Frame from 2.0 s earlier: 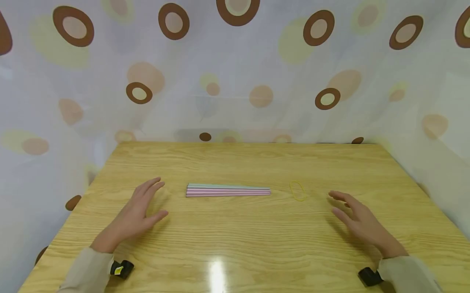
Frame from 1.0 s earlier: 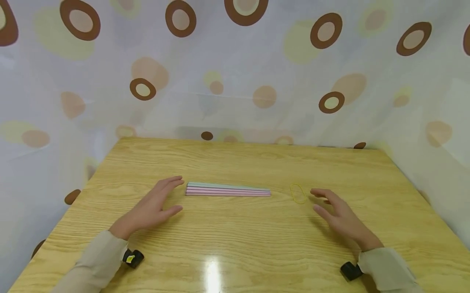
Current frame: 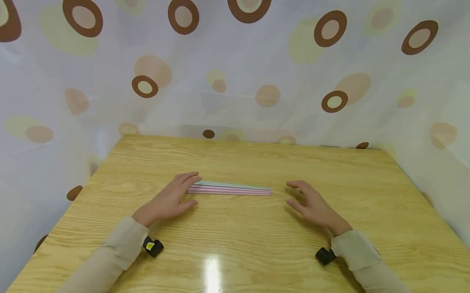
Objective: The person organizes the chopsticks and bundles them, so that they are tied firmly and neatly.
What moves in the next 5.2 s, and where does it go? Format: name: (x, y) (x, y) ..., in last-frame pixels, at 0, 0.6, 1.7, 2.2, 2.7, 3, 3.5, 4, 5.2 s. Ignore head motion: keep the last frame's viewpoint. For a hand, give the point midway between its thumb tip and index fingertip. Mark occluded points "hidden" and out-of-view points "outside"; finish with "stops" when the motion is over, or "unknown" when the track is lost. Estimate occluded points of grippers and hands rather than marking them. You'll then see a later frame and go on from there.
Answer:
right hand: (291, 190) (283, 189) (272, 188) (269, 189) (270, 185) (270, 187) (271, 189) stops

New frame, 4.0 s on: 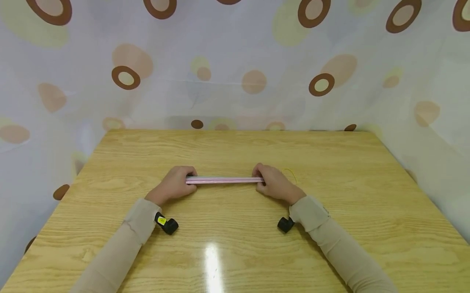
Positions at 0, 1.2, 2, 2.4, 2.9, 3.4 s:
left hand: (203, 182) (199, 188) (215, 193) (216, 195) (216, 196) (220, 195)

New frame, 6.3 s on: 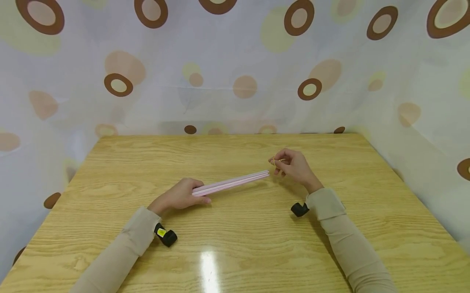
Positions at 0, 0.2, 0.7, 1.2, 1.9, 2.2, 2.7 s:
bunch of pastel chopsticks: (225, 184) (225, 184) (225, 183) (225, 185) (227, 179) (227, 178) (225, 171)
yellow rubber band: (276, 163) (274, 162) (270, 162) (261, 169) (259, 176) (256, 176) (255, 171)
left hand: (214, 198) (214, 198) (214, 198) (214, 199) (215, 195) (216, 194) (216, 187)
right hand: (277, 161) (275, 160) (267, 159) (259, 166) (253, 167) (251, 167) (254, 165)

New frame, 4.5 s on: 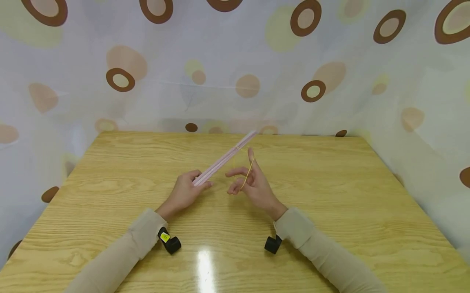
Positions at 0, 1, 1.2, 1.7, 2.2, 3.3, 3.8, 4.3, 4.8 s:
bunch of pastel chopsticks: (222, 161) (221, 168) (222, 170) (226, 173) (224, 173) (223, 172) (224, 169) (220, 165) (218, 162)
yellow rubber band: (248, 170) (268, 176) (271, 176) (269, 175) (261, 175) (247, 171) (250, 164) (242, 161) (234, 158)
left hand: (216, 182) (209, 180) (208, 178) (207, 177) (207, 177) (211, 182) stops
right hand: (246, 163) (267, 161) (270, 160) (267, 163) (256, 171) (254, 168) (261, 164) (256, 171) (245, 169)

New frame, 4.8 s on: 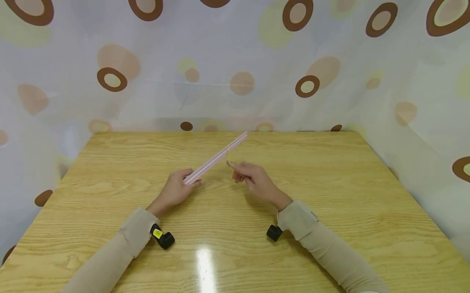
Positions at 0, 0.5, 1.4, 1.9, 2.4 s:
bunch of pastel chopsticks: (213, 160) (215, 165) (218, 162) (219, 164) (220, 168)
yellow rubber band: (229, 155) (234, 165) (250, 167) (257, 167) (260, 169)
left hand: (208, 181) (210, 184) (209, 181) (205, 179) (200, 176)
right hand: (240, 167) (236, 170) (253, 153) (259, 155) (262, 158)

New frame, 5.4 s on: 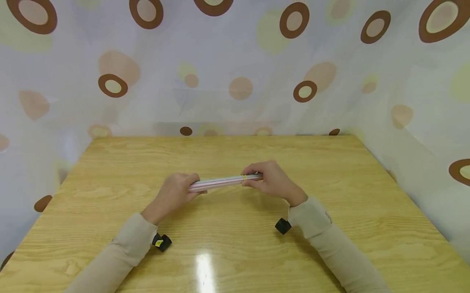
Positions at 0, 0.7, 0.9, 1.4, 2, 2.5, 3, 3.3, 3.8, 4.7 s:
bunch of pastel chopsticks: (226, 181) (226, 181) (225, 181) (227, 184) (232, 191) (230, 183) (231, 185) (233, 188) (232, 185) (234, 190)
yellow rubber band: (243, 178) (243, 179) (243, 178) (245, 181) (245, 189) (243, 181) (242, 182) (242, 186) (240, 184) (240, 189)
left hand: (209, 188) (210, 189) (210, 189) (212, 191) (216, 195) (215, 191) (215, 192) stops
right hand: (247, 179) (248, 179) (252, 178) (249, 180) (238, 189) (250, 181) (243, 184) (238, 188) (245, 184) (236, 191)

